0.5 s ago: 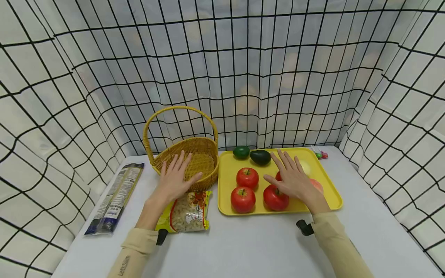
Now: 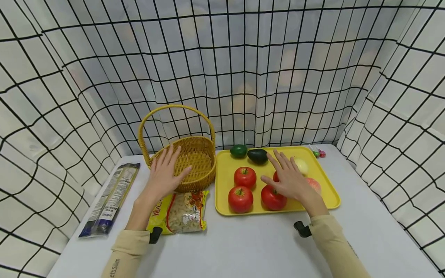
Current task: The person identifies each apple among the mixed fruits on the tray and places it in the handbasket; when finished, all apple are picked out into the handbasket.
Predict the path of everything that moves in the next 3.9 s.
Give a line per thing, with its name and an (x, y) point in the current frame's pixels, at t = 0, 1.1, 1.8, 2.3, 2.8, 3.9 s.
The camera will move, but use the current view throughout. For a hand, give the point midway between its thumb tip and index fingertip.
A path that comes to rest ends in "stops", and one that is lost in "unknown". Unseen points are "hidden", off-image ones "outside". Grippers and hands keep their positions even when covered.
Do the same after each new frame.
red apple: (273, 198) (273, 198) (273, 198) (273, 198) (272, 197) (266, 187)
right hand: (256, 166) (246, 175) (248, 180) (250, 189) (254, 199) (248, 189)

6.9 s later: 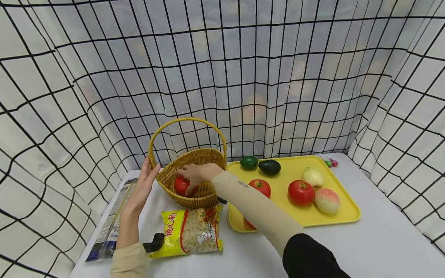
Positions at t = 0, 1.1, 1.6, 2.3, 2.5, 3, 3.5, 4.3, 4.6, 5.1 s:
red apple: (260, 188) (260, 188) (260, 188) (260, 188) (260, 188) (260, 191) (263, 191) (267, 192) (271, 193) (274, 195)
right hand: (172, 183) (241, 183) (248, 179) (238, 187) (239, 188) (243, 189) (245, 191) (249, 194) (251, 196) (254, 198)

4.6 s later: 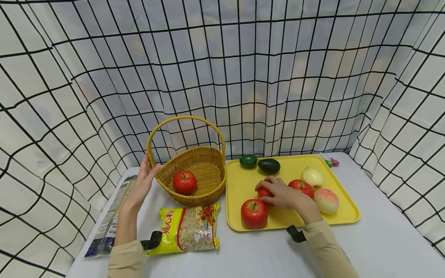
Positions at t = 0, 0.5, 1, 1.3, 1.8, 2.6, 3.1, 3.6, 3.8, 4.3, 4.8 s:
red apple: (267, 193) (271, 195) (271, 196) (272, 195) (273, 195) (269, 193) (260, 189) (230, 183) (213, 179) (200, 163) (191, 159)
right hand: (249, 195) (252, 198) (253, 197) (253, 197) (255, 196) (250, 195) (242, 191) (212, 187) (196, 182) (180, 163) (172, 159)

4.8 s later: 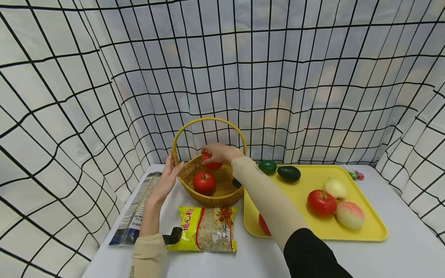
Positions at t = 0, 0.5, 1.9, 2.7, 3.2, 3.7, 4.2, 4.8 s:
red apple: (212, 160) (209, 165) stops
right hand: (194, 158) (191, 165) (195, 165) (243, 180) (250, 199) (243, 212) (245, 216) (250, 223)

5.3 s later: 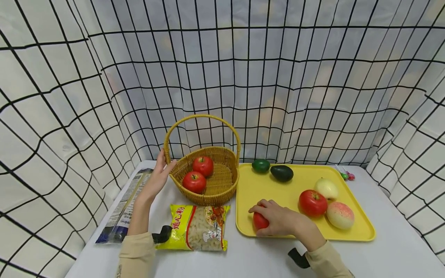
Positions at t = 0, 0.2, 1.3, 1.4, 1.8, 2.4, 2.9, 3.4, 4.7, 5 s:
red apple: (264, 220) (265, 220) (248, 196) (240, 187) (221, 172) (221, 175) stops
right hand: (244, 223) (245, 223) (228, 197) (221, 190) (201, 173) (201, 167) (201, 168) (200, 170) (266, 180) (285, 178)

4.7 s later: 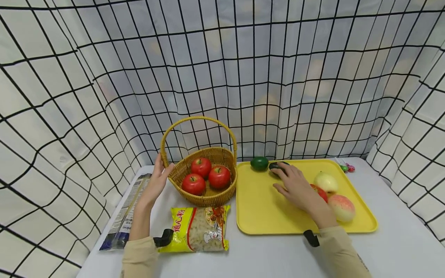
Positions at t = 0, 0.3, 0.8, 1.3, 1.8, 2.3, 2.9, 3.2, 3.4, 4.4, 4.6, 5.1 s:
red apple: (318, 194) (318, 194) (318, 194) (318, 194) (318, 194) (310, 199) (310, 200) (310, 200) (310, 199) (300, 202) (299, 202) (290, 199)
right hand: (264, 178) (284, 175) (285, 180) (284, 183) (284, 189) (288, 196) (290, 199) (290, 199) (290, 199) (280, 202) (279, 202) (269, 198)

